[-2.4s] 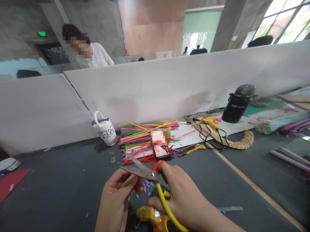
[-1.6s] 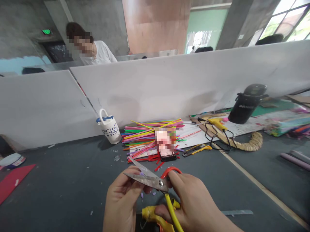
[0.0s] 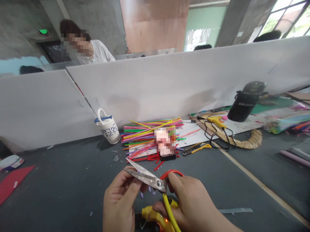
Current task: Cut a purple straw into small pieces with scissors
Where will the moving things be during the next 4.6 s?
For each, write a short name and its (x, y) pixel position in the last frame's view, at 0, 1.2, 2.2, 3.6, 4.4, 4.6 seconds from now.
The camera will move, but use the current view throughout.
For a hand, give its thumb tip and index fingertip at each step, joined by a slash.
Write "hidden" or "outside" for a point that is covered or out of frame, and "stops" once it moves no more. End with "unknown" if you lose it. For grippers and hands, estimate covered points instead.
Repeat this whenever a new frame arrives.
right hand: (153, 204)/(168, 192) (154, 209)/(168, 192) stops

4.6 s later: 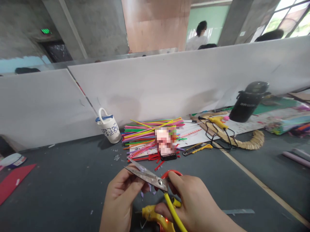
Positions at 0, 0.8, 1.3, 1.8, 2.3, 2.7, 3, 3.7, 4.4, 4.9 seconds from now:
scissors with red and yellow handles: (164, 186) (178, 172) (177, 172) (175, 171) (174, 172) (162, 183) (162, 186) stops
short purple straw piece: (143, 171) (165, 190) (170, 195) (165, 186) (163, 185) (140, 169) (140, 174) (140, 173) (141, 173) (140, 171)
left hand: (144, 175)/(144, 172) (168, 191)/(166, 193) (171, 195)/(170, 199) (169, 186)/(166, 187) (168, 185)/(164, 185) (142, 173)/(140, 173) (143, 175)/(139, 174) (141, 178)/(139, 176) (142, 178)/(143, 179) (139, 177)/(139, 176)
right hand: (155, 209)/(170, 195) (170, 187)/(171, 189) (168, 188)/(171, 189) (171, 184)/(172, 186) (166, 185)/(171, 185) (152, 209)/(164, 187) (153, 213)/(163, 188) (153, 209)/(165, 189) (153, 207)/(168, 194) (154, 209)/(166, 190)

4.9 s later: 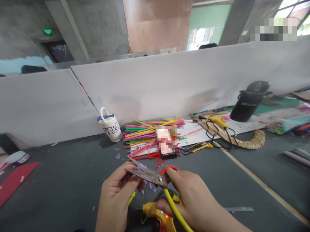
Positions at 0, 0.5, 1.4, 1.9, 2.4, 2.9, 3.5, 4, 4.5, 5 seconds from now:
scissors with red and yellow handles: (163, 182) (164, 185) (165, 180) (163, 184) (164, 184) (179, 174) (177, 171) (174, 173) (173, 174) (164, 184)
short purple straw piece: (141, 168) (143, 169) (144, 165) (144, 168) (144, 168) (158, 181) (164, 184) (167, 187) (158, 179) (143, 169)
left hand: (139, 173)/(140, 172) (145, 174)/(146, 177) (143, 172)/(145, 172) (143, 174)/(145, 175) (145, 175)/(146, 172) (160, 184)/(159, 188) (166, 187)/(165, 190) (169, 191)/(167, 191) (160, 180)/(159, 180) (144, 173)/(142, 174)
right hand: (154, 205)/(166, 187) (153, 207)/(166, 190) (156, 202)/(170, 188) (154, 207)/(166, 191) (154, 202)/(170, 192) (168, 186)/(168, 186) (171, 183)/(169, 185) (173, 187)/(175, 189) (165, 190)/(171, 185) (152, 207)/(166, 189)

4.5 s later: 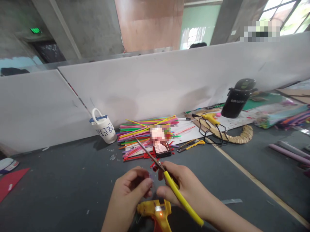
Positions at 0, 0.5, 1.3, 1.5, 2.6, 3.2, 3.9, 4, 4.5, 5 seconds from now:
scissors with red and yellow handles: (164, 172) (156, 182) (156, 184) (156, 185) (156, 183) (156, 183) (156, 182) (159, 181) (171, 172) (168, 174)
short purple straw piece: (150, 179) (133, 170) (133, 168) (133, 168) (133, 168) (134, 167) (134, 166) (137, 167) (158, 187) (158, 188)
left hand: (152, 179)/(151, 179) (135, 174)/(132, 174) (135, 173)/(135, 173) (135, 174)/(135, 172) (135, 174)/(136, 176) (136, 174)/(137, 173) (136, 173)/(137, 169) (136, 173)/(137, 170) (161, 189)/(156, 192) (161, 191)/(159, 193)
right hand: (157, 189)/(163, 184) (145, 206)/(159, 187) (144, 207)/(159, 190) (143, 207)/(160, 191) (145, 207)/(158, 188) (144, 206)/(158, 190) (148, 196)/(161, 190) (149, 192)/(162, 191) (162, 184)/(161, 189) (162, 184)/(160, 189)

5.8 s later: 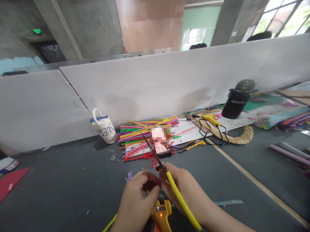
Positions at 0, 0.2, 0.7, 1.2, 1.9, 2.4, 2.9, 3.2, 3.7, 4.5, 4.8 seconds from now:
scissors with red and yellow handles: (166, 172) (166, 172) (156, 180) (157, 181) (156, 182) (155, 183) (158, 181) (156, 182) stops
short purple straw piece: (159, 185) (159, 185) (135, 167) (135, 168) (134, 168) (134, 168) (137, 165) (135, 167) stops
left hand: (155, 186)/(161, 187) (155, 186)/(161, 186) (138, 174)/(134, 172) (137, 174)/(134, 176) (136, 173)/(135, 174) (136, 174)/(137, 175) (135, 174)/(136, 175) (136, 174)/(137, 176) stops
right hand: (163, 179)/(166, 184) (160, 180)/(164, 184) (146, 203)/(159, 183) (147, 202)/(159, 183) (146, 202)/(158, 185) (145, 205)/(159, 188) (148, 200)/(159, 188) (146, 204)/(157, 187) (148, 203)/(159, 189) (147, 202)/(161, 189) (147, 201)/(162, 188)

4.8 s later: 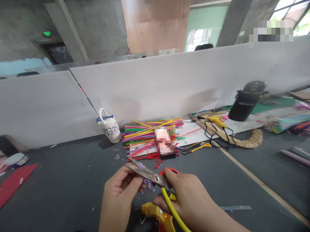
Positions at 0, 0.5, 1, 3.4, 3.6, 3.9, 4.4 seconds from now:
scissors with red and yellow handles: (160, 182) (160, 181) (161, 181) (185, 168) stops
short purple straw piece: (140, 166) (141, 166) (141, 166) hidden hidden hidden (148, 169)
right hand: (153, 201)/(167, 189) (152, 197)/(165, 186) (152, 196)/(166, 188) (175, 151)/(165, 143) (171, 152)/(166, 151) (148, 166)/(143, 163) (153, 168)/(148, 165)

